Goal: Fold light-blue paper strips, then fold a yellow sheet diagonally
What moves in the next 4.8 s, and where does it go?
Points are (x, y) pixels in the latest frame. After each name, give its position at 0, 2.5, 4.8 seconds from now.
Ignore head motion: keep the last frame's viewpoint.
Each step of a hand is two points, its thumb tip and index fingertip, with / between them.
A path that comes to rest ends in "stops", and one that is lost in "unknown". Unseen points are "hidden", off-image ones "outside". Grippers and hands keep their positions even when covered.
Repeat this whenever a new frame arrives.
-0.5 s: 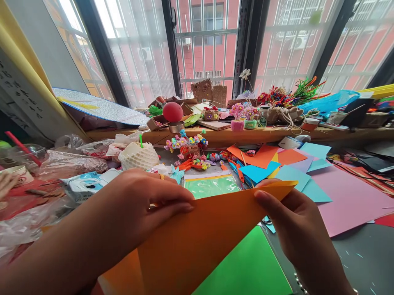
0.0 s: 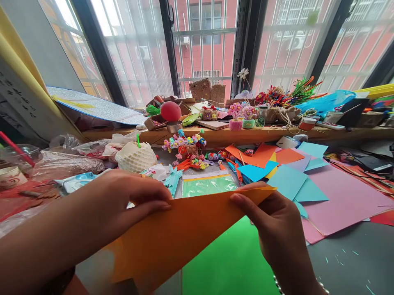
yellow paper sheet: (179, 234) (125, 229) (142, 235)
right hand: (235, 199)/(235, 195) (250, 224)/(247, 222) (259, 224)/(258, 223)

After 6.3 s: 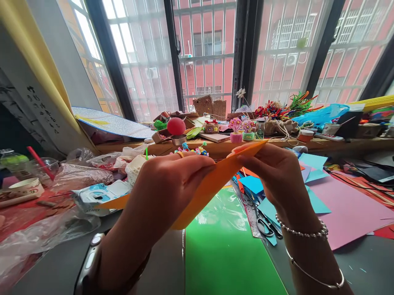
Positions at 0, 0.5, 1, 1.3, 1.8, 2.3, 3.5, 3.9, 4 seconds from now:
yellow paper sheet: (191, 199) (188, 194) (172, 205) (180, 218) (182, 222) (182, 223) (187, 220) (184, 218) (187, 193)
left hand: (209, 168)/(216, 165) (209, 170)/(215, 166) (221, 172)/(218, 178) (224, 181)/(223, 188) (227, 191)/(224, 197) (226, 193)/(223, 197) (226, 193)/(220, 200) (223, 187)/(219, 192) (223, 155)/(220, 157)
right hand: (239, 157)/(234, 150) (240, 161)/(236, 154) (232, 173)/(229, 165) (235, 188)/(231, 182) (241, 197)/(238, 190) (240, 198)/(237, 190) (251, 190)/(252, 189) (257, 184)/(255, 181) (242, 182)/(239, 164)

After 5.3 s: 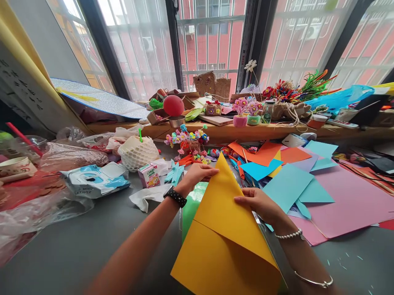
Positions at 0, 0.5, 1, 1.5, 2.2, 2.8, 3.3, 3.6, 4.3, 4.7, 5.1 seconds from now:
yellow paper sheet: (225, 234) (228, 238) (227, 237) (219, 238) (219, 241) stops
left hand: (220, 171)/(220, 173) (208, 204)/(206, 207) (205, 206)/(203, 209) (200, 201)/(196, 204) (202, 201)/(195, 205) (202, 201)/(195, 205) (202, 203)/(196, 206) (201, 203)/(196, 207) (200, 205)/(195, 200) (198, 206)/(194, 194) (190, 202)/(193, 198)
right hand: (236, 199)/(230, 198) (236, 200)/(231, 199) (233, 198)/(229, 196) (223, 217)/(214, 203) (219, 237)/(212, 210) stops

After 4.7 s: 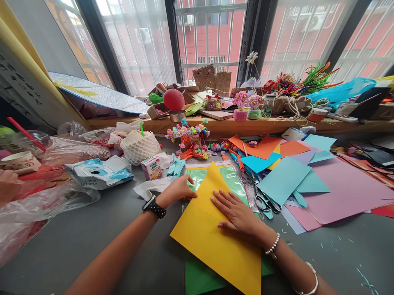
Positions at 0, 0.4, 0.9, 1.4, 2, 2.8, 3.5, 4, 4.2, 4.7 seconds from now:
left hand: (199, 197)/(195, 186) (192, 193)/(194, 190) (214, 237)/(222, 206) (214, 239)/(221, 205) (215, 242)/(220, 207) (226, 201)/(232, 187) (222, 177)/(221, 166) (230, 172)/(221, 162) (230, 172)/(221, 163) unknown

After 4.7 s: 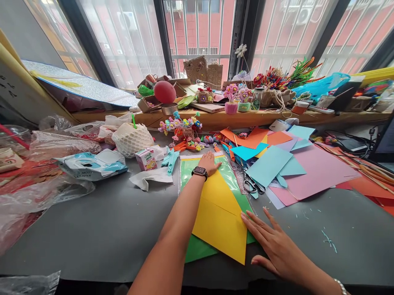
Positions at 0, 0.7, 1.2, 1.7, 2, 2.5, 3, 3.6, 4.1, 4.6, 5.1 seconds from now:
yellow paper sheet: (212, 207) (210, 206) (211, 206) (211, 206) (210, 207) (210, 206) (210, 208) (211, 209) (213, 217) (215, 213) (218, 215)
right hand: (253, 261)/(243, 221) (255, 269)/(244, 223) (251, 266)/(244, 218) (243, 246)/(237, 211) (239, 233)/(230, 200) (217, 188)/(214, 173) (204, 169)/(207, 161) (199, 164)/(203, 156) (213, 164)/(215, 159) (214, 157)/(211, 155) (221, 140)/(210, 145)

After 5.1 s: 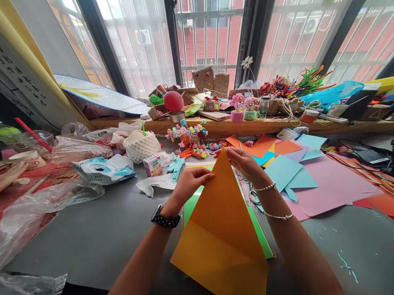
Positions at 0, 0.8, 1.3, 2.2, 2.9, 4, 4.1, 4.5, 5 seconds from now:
yellow paper sheet: (223, 228) (227, 231) (228, 232) (228, 231) stops
left hand: (215, 175)/(215, 177) (223, 166)/(224, 168) (226, 163)/(229, 163) (228, 158)/(229, 160) (226, 161)/(227, 161) (233, 162)/(234, 163) (235, 162)/(235, 163) (221, 157)/(221, 155) (225, 157)/(224, 153)
right hand: (227, 150)/(216, 154) (227, 155)/(222, 157) (228, 154)/(223, 157) (229, 151)/(226, 155) (230, 149)/(225, 152) (231, 151)/(233, 156) (231, 149)/(233, 157) (231, 154)/(229, 157) (227, 158)/(226, 160)

